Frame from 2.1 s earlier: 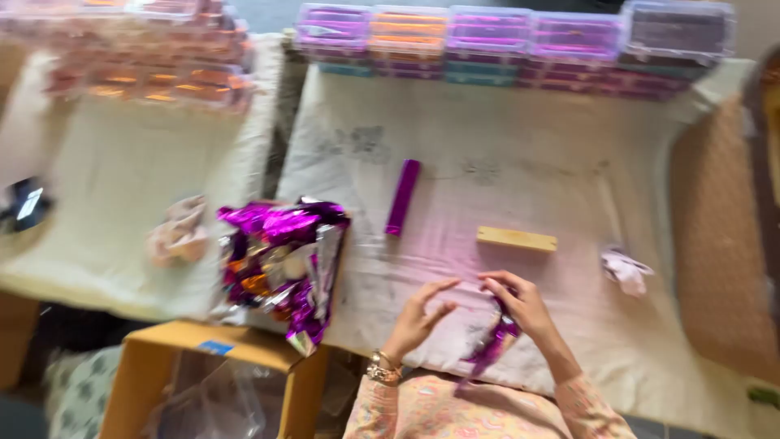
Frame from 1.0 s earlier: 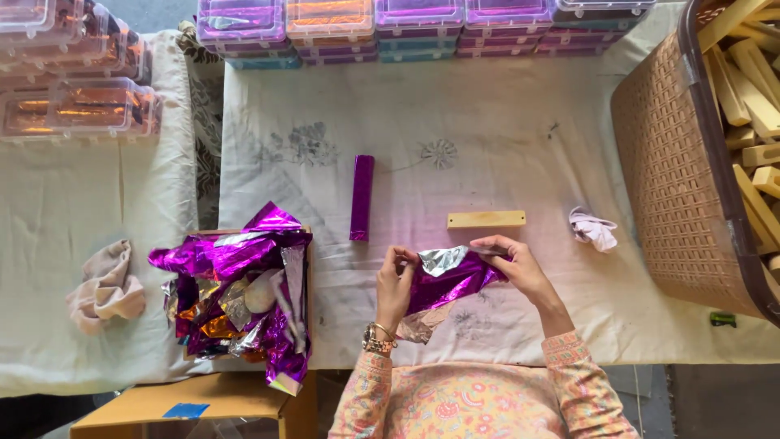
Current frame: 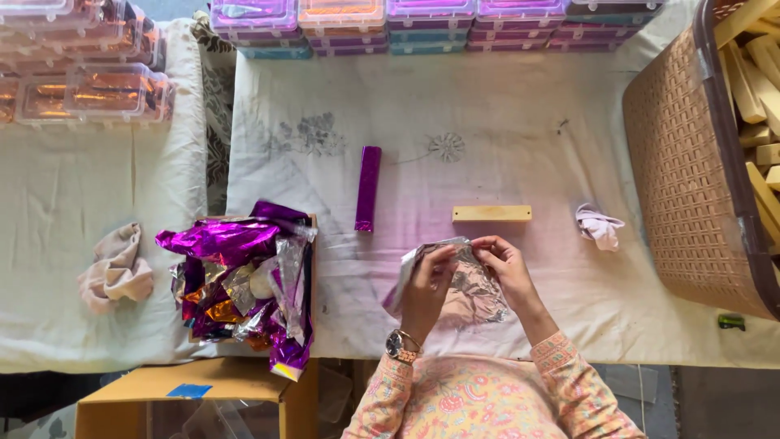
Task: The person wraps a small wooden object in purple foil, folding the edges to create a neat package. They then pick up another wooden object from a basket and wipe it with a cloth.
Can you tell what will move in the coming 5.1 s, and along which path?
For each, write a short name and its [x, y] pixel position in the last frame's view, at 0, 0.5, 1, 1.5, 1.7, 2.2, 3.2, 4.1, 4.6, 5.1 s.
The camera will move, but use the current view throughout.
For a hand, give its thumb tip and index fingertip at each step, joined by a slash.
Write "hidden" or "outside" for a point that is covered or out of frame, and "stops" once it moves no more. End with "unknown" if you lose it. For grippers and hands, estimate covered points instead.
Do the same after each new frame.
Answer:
purple and silver foil sheet: [453, 285] [454, 287] [446, 281] [428, 266] [429, 269] [434, 256] [460, 225] stops
slotted wooden block: [492, 213] [492, 213] [492, 213] [492, 213] [492, 213] [514, 207] [459, 267] stops
left hand: [455, 266]/[449, 248] [427, 259]/[399, 236] [425, 252]/[421, 240] [436, 292]/[440, 264] [426, 294]/[432, 268] [438, 300]/[438, 261] [440, 281]/[439, 254] [437, 283]/[437, 251] [436, 270]/[431, 252] [443, 279]/[435, 249]
right hand: [479, 251]/[474, 245] [491, 253]/[491, 252] [472, 254]/[468, 243] [494, 236]/[496, 221] [499, 238]/[501, 199] [522, 223]/[528, 204] [480, 277]/[470, 250] [484, 281]/[474, 246] [482, 270]/[479, 249] [485, 273]/[480, 250]

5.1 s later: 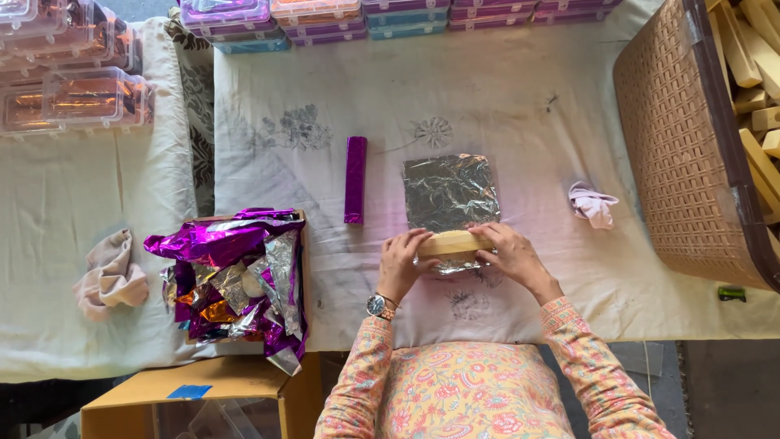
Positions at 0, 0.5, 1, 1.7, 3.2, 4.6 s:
left hand: [438, 261]/[428, 232] [442, 272]/[444, 261] [441, 255]/[438, 249] [445, 247]/[444, 236] [444, 244]/[445, 220] [433, 238]/[440, 213]
right hand: [480, 253]/[473, 230] [477, 253]/[472, 229] [478, 254]/[478, 222] [477, 245]/[477, 230] [471, 243]/[466, 222] [466, 231]/[467, 210]

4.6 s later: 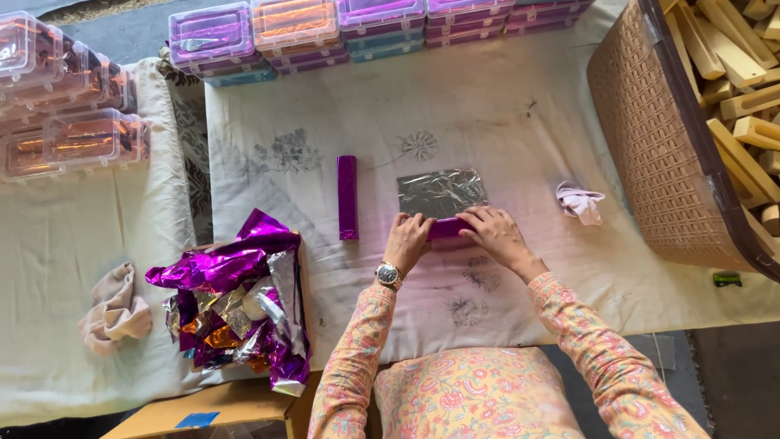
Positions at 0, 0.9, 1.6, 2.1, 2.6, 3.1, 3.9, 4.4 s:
purple and silver foil sheet: [442, 205] [442, 212] [443, 216] [441, 215] [441, 217] [445, 220] [451, 221] [444, 222]
left hand: [430, 244]/[434, 219] [431, 245]/[421, 226] [424, 247]/[415, 223] [424, 241]/[412, 226] [420, 229]/[400, 224] [417, 221]/[399, 212] [434, 227]/[434, 221] [432, 234]/[432, 220]
right hand: [461, 234]/[460, 214] [471, 241]/[466, 217] [478, 238]/[468, 207] [474, 234]/[470, 206] [469, 226]/[473, 210] [468, 224]/[474, 210] [468, 222]/[470, 188] [472, 227]/[467, 210]

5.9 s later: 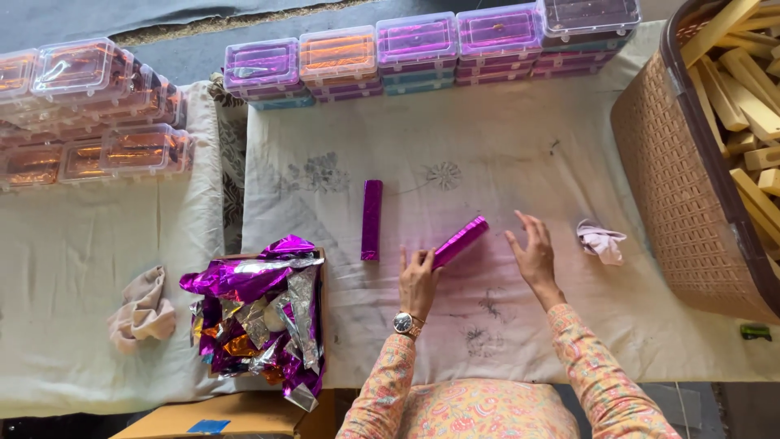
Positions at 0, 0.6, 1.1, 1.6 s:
purple and silver foil sheet: [457, 243] [402, 214] [394, 212] [390, 214]
left hand: [445, 270]/[436, 247] [407, 238]/[388, 225] [401, 232]/[384, 227] [398, 234]/[378, 227]

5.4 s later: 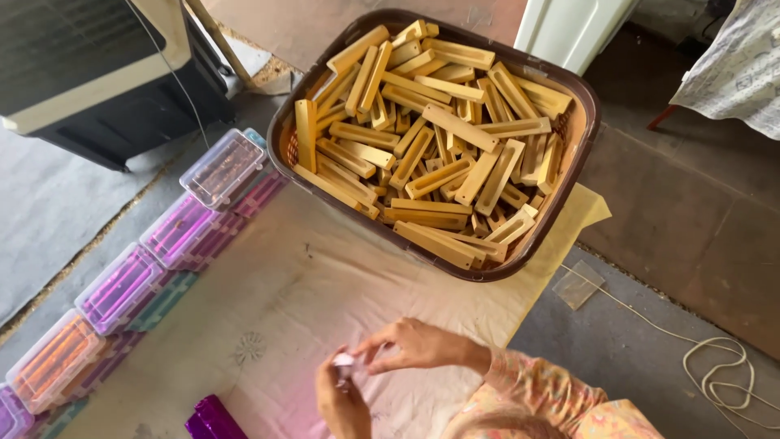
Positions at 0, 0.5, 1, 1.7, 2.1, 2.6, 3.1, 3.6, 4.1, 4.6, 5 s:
small pale lilac cloth: [344, 367] [340, 392] [337, 409] [334, 404] outside [373, 391] [413, 332] [413, 331] [416, 337] [409, 343] [364, 403]
slotted wooden block: hidden hidden [532, 196] [385, 293] [362, 350] [363, 342] stops
slotted wooden block: hidden hidden [518, 206] [372, 335] [374, 369] [381, 354] [381, 351] [382, 353] [386, 356] [387, 353] [401, 340]
right hand: [374, 361]/[365, 346] [483, 232]/[511, 213] [528, 216]/[531, 199] [411, 303]/[415, 287] [389, 337]/[371, 322] [393, 373]/[385, 360] [428, 329]/[421, 323] [427, 330]/[420, 322] [428, 332]/[420, 324] [417, 345]/[410, 337] [388, 397]/[373, 394]

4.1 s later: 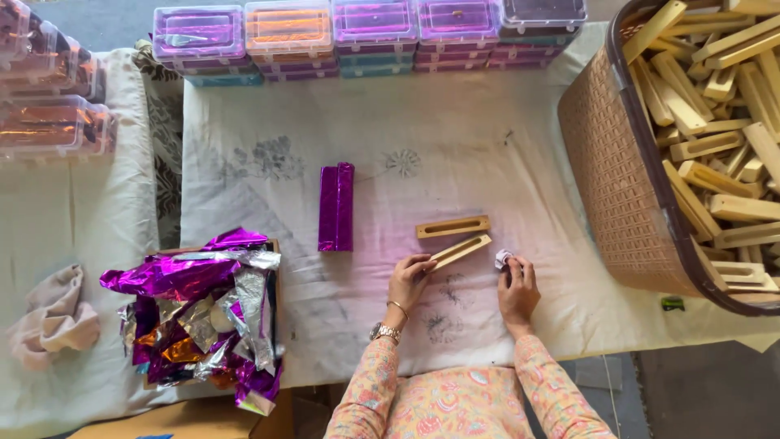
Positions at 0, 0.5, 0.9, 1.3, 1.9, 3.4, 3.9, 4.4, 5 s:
small pale lilac cloth: [503, 259] [500, 257] [435, 266] [444, 258] [428, 264] [441, 257] [457, 248] [449, 245] [478, 231]
left hand: [430, 269]/[433, 257] [425, 260]/[429, 258] [421, 264]/[429, 263] [420, 267]/[427, 265] [412, 263]/[421, 261] stops
right hand: [506, 265]/[508, 254] [494, 265]/[494, 255] [443, 279]/[437, 267] [453, 273]/[447, 254] [439, 276]/[432, 255] [450, 267]/[441, 253] [461, 259]/[452, 246] [459, 264]/[442, 246] [479, 249]/[465, 231]

